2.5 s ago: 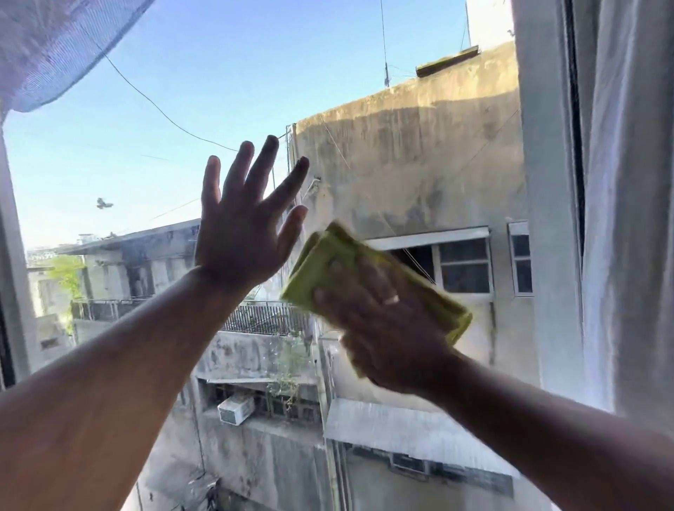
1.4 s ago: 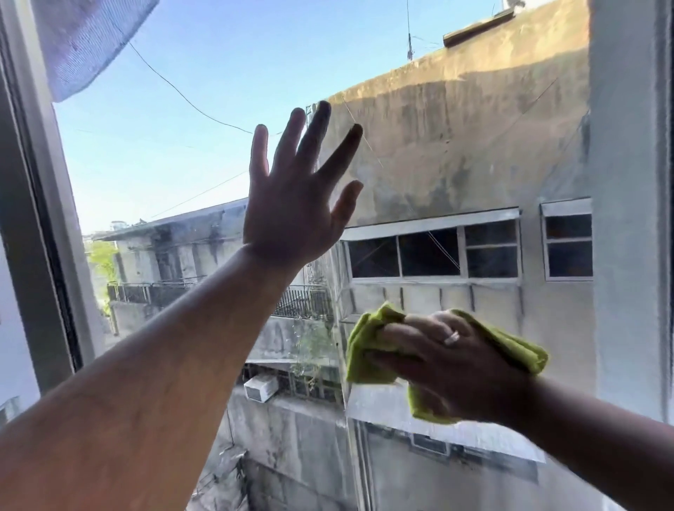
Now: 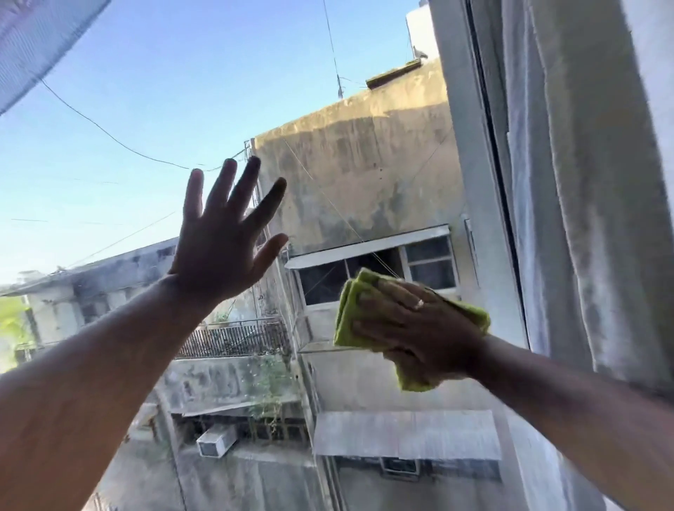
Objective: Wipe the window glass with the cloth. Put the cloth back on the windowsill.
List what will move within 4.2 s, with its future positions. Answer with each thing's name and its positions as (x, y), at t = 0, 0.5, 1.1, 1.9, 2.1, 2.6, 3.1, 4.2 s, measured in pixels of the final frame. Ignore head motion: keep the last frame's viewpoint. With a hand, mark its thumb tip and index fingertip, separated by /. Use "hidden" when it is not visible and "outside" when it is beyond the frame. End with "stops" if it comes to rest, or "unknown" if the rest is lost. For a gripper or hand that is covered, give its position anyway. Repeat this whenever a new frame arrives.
folded green cloth: (405, 321) (316, 336) (301, 356) (459, 289) (404, 266) (370, 279) (334, 363) hidden
left hand: (283, 228)/(274, 177) (304, 205)/(301, 158) (303, 202)/(303, 156) (304, 205)/(300, 159) (304, 204)/(298, 158) (300, 205)/(298, 170) (311, 357)/(268, 340) unknown
right hand: (383, 336)/(356, 310) (291, 361)/(253, 331) (276, 378)/(237, 354) (430, 290)/(422, 247) (368, 263)/(373, 214) (346, 293)/(312, 250) (341, 374)/(350, 308) outside

